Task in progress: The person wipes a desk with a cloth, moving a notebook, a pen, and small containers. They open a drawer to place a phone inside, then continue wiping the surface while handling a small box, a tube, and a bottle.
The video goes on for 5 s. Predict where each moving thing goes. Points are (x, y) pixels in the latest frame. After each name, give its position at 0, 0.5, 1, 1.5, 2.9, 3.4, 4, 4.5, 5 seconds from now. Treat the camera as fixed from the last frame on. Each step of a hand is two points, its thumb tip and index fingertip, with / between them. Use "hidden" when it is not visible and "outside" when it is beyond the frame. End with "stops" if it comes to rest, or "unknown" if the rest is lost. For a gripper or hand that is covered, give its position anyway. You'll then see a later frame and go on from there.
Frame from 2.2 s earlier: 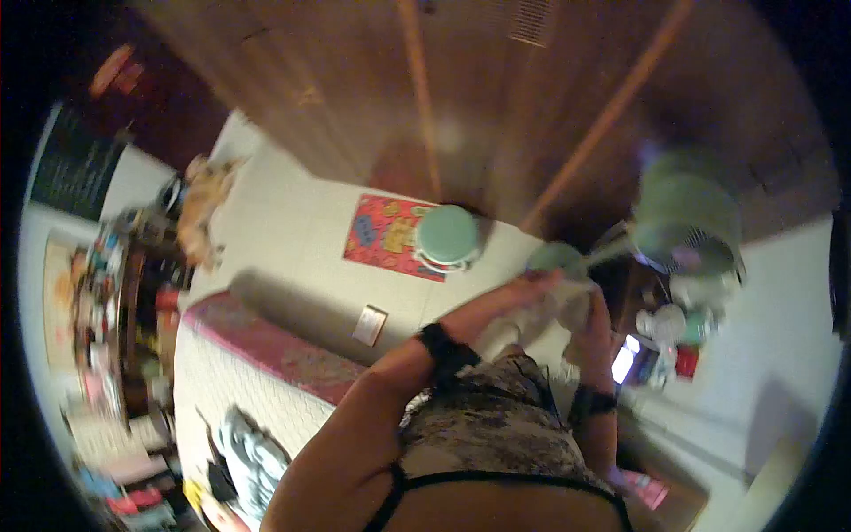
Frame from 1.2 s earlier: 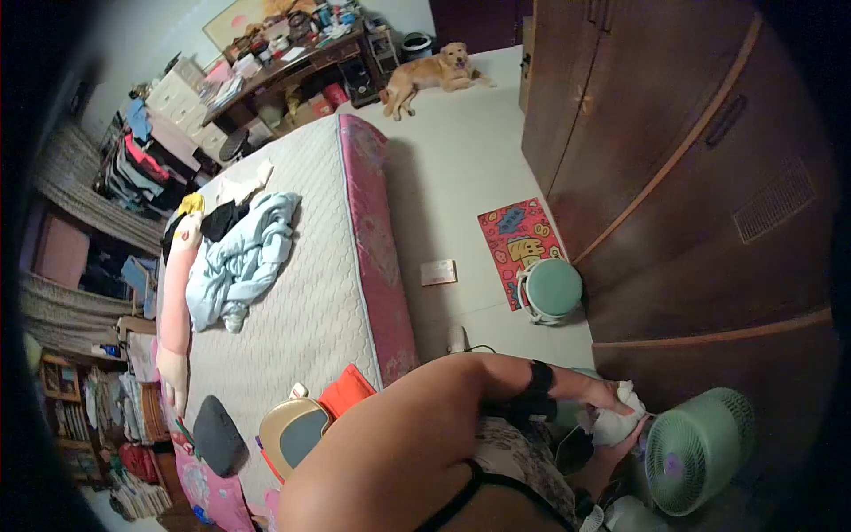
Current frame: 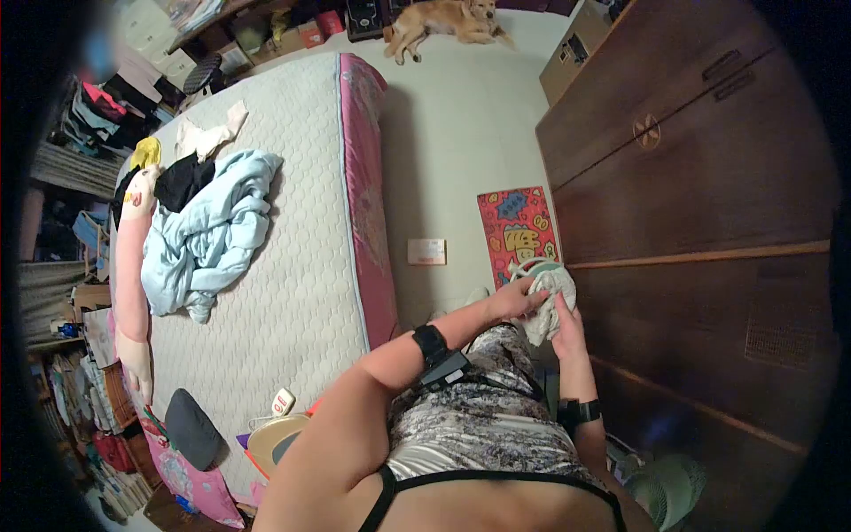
grayish crumpled rag: (548, 301) (534, 200) (525, 125) (508, 42) outside outside outside outside outside
left hand: (548, 294)/(549, 292) (534, 177)/(533, 185) (523, 105)/(521, 116) (504, 19)/(505, 31) outside outside outside outside outside
right hand: (559, 294)/(553, 285) (541, 183)/(534, 183) (530, 103)/(525, 107) (511, 23)/(507, 29) outside outside outside outside outside

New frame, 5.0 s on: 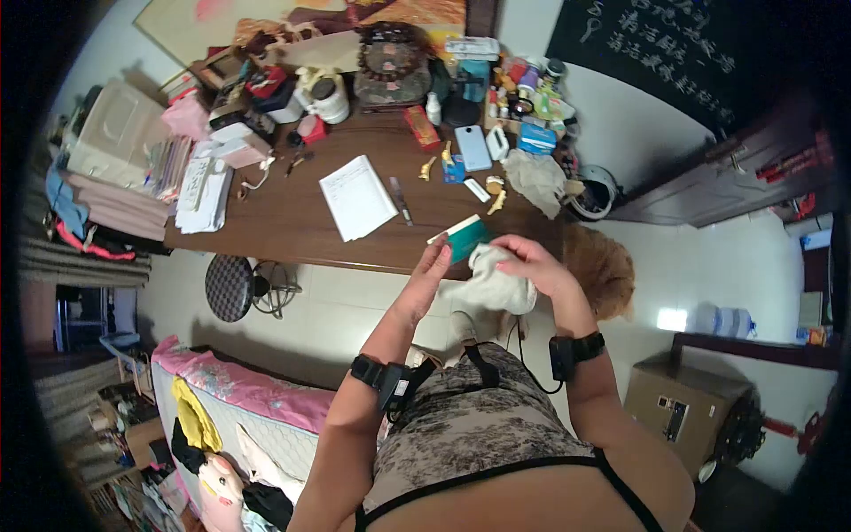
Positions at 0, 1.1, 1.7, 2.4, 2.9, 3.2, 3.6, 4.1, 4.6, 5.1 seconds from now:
white wiping cloth: (497, 281) (282, 325) (269, 230) (217, 242) (175, 240) (169, 232) (172, 236) (203, 244) (234, 231) (243, 226)
left hand: (444, 246)/(446, 236) (274, 344)/(271, 334) (241, 251)/(241, 249) (210, 259)/(212, 258) (177, 262)/(179, 260) (179, 264)/(179, 260) (175, 259)/(178, 257) (179, 240)/(188, 240) (210, 233)/(216, 234) (233, 218)/(238, 214)
right hand: (499, 271)/(489, 248) (296, 302)/(300, 287) (267, 241)/(266, 219) (212, 260)/(203, 249) (173, 253)/(168, 242) (163, 240)/(160, 233) (171, 249)/(167, 239) (195, 258)/(192, 246) (233, 238)/(233, 222) (239, 229)/(240, 212)

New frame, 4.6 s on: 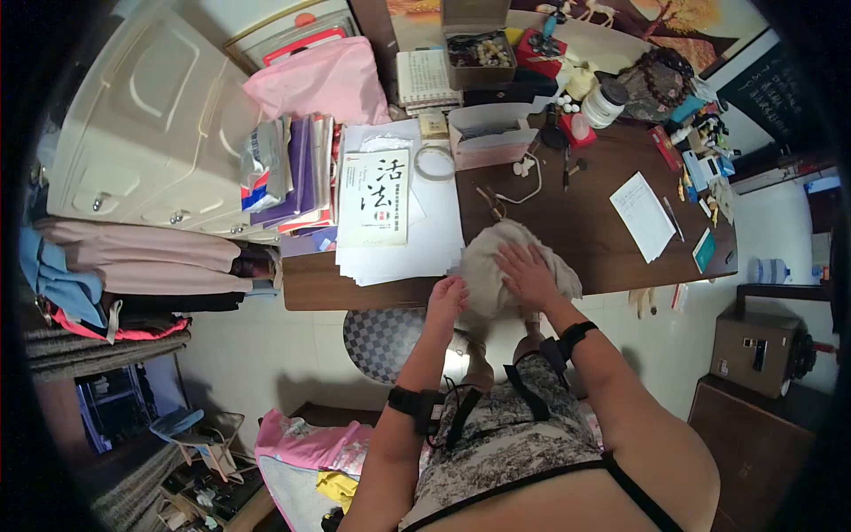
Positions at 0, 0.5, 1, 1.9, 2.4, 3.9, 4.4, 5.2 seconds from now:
white wiping cloth: (515, 270) (532, 261) (563, 241) (560, 218) (558, 212) (558, 215) (557, 222) (539, 227)
small scissors: (492, 202) (492, 202) (490, 185) (489, 194) (460, 41) hidden hidden hidden
short white cable: (529, 194) (529, 194) (529, 194) (529, 194) (529, 194) (566, 158) (595, 203) (489, 187)
left hand: (456, 279)/(458, 277) (509, 250)/(507, 242) (519, 205)/(521, 179) (517, 193)/(498, 182) (483, 42)/(474, 35) (544, 198)/(539, 200) (515, 223)/(524, 221) (423, 204)/(415, 203)
right hand: (504, 279)/(495, 256) (518, 265)/(512, 240) (550, 239)/(550, 215) (553, 215)/(551, 191) (549, 211)/(548, 186) (552, 214)/(550, 192) (553, 222)/(549, 201) (523, 230)/(514, 204)

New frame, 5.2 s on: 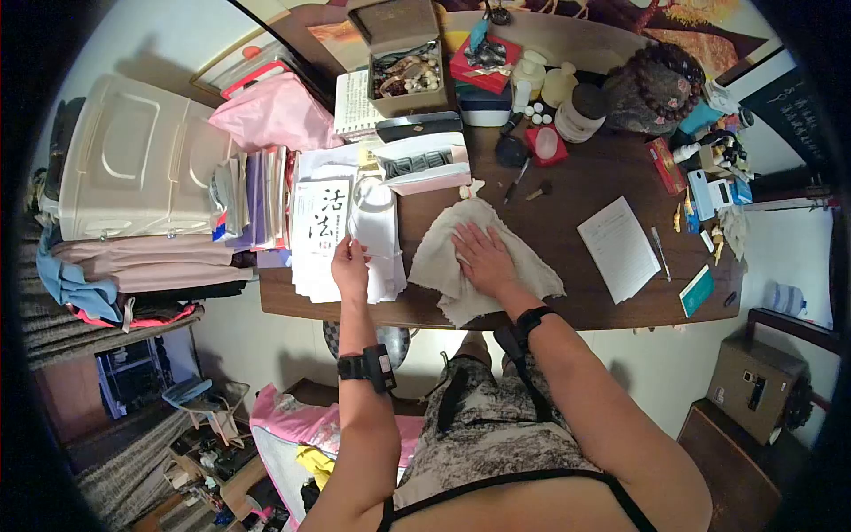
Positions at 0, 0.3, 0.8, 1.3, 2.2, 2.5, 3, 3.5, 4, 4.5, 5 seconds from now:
white wiping cloth: (480, 261) (478, 259) (478, 261) (503, 269) (465, 233) (475, 222) (486, 278) (490, 265) (511, 286) (535, 251) (541, 242)
short white cable: (370, 254) (385, 239) stops
pink and white open box: (423, 164) (423, 164) (423, 163) (424, 166) (394, 192) (411, 190) (453, 193) (427, 177) stops
left hand: (356, 238)/(354, 233) (374, 230)/(353, 212) (417, 193)/(386, 173) (401, 185)/(388, 179) (366, 218)/(354, 218) (382, 216)/(369, 215) (428, 211)/(416, 208) (406, 198)/(387, 195) (464, 249)/(461, 244) (522, 231)/(519, 215) (523, 163)/(502, 132)
right hand: (462, 263)/(454, 235) (459, 262)/(453, 234) (455, 258)/(452, 232) (483, 274)/(487, 243) (430, 234)/(421, 211) (445, 209)/(451, 183) (470, 286)/(466, 258) (469, 262)/(471, 233) (485, 293)/(484, 267) (525, 248)/(525, 221) (532, 243)/(534, 213)

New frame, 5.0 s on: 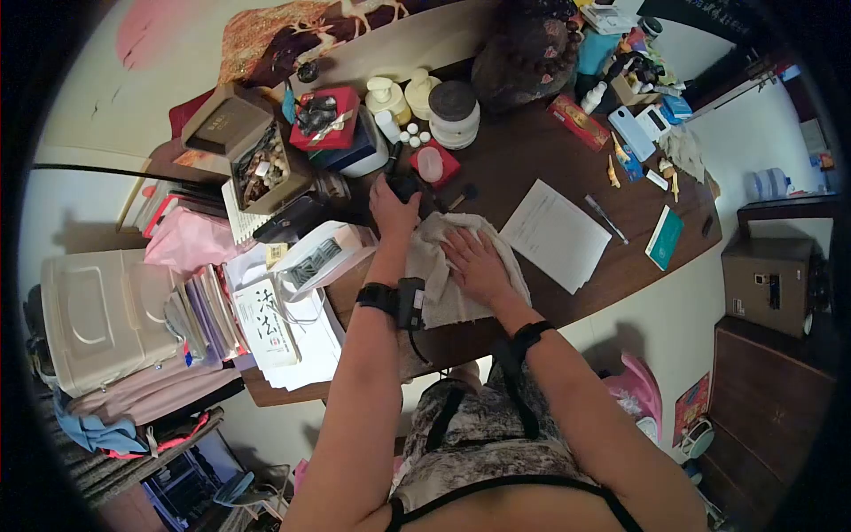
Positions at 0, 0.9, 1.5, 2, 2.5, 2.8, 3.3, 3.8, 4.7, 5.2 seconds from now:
white wiping cloth: (465, 266) (466, 288) (435, 291) (440, 295) stops
pink and white open box: (323, 258) (329, 269) (319, 240) stops
round black container: (403, 188) (408, 290) (363, 268) (354, 290) (419, 293) (473, 307) (625, 298) (704, 274) hidden hidden
left hand: (416, 194)/(382, 173) (417, 306)/(400, 274) (375, 280)/(350, 248) (369, 301)/(336, 274) (429, 319)/(403, 279) (471, 328)/(467, 285) (627, 322)/(634, 277) (707, 292)/(711, 255) (726, 179)/(713, 161) (712, 190)/(706, 176)
right hand: (454, 272)/(443, 242) (458, 301)/(450, 274) (411, 302)/(401, 274) (420, 306)/(414, 280) (428, 295)/(428, 268) (485, 291)/(467, 290) (638, 288)/(620, 283) (711, 274)/(700, 263) (721, 159)/(708, 157) (720, 163)/(708, 161)

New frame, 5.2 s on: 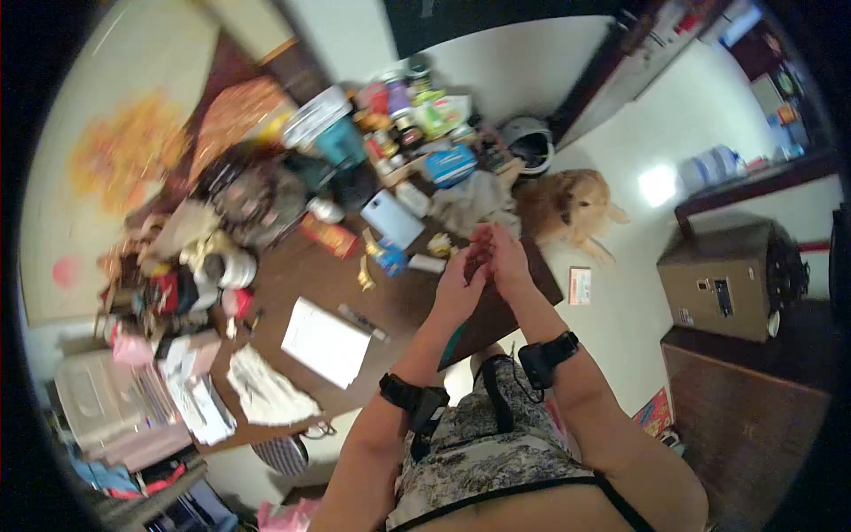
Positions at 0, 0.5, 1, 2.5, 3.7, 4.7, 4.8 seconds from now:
white wiping cloth: (267, 390) (267, 390) (258, 385) (241, 342) (271, 361) (279, 369) (281, 374)
small red box with pink oval top: (238, 302) (238, 302) (238, 302) (238, 302) (232, 302) (217, 324) (217, 324)
small white crumpled wad: (231, 327) (231, 327) (231, 327) (219, 359) (218, 366) stops
left hand: (483, 267)/(476, 248) (285, 409)/(281, 400) (261, 405)/(249, 394) (225, 370)/(221, 364) (244, 315)/(214, 294) (254, 329)/(255, 317) (256, 328)/(256, 317)
right hand: (496, 225)/(478, 227) (284, 397)/(279, 391) (254, 397)/(239, 388) (226, 342)/(219, 324) (253, 367)/(246, 347) (262, 381)/(257, 365) (263, 384)/(255, 367)

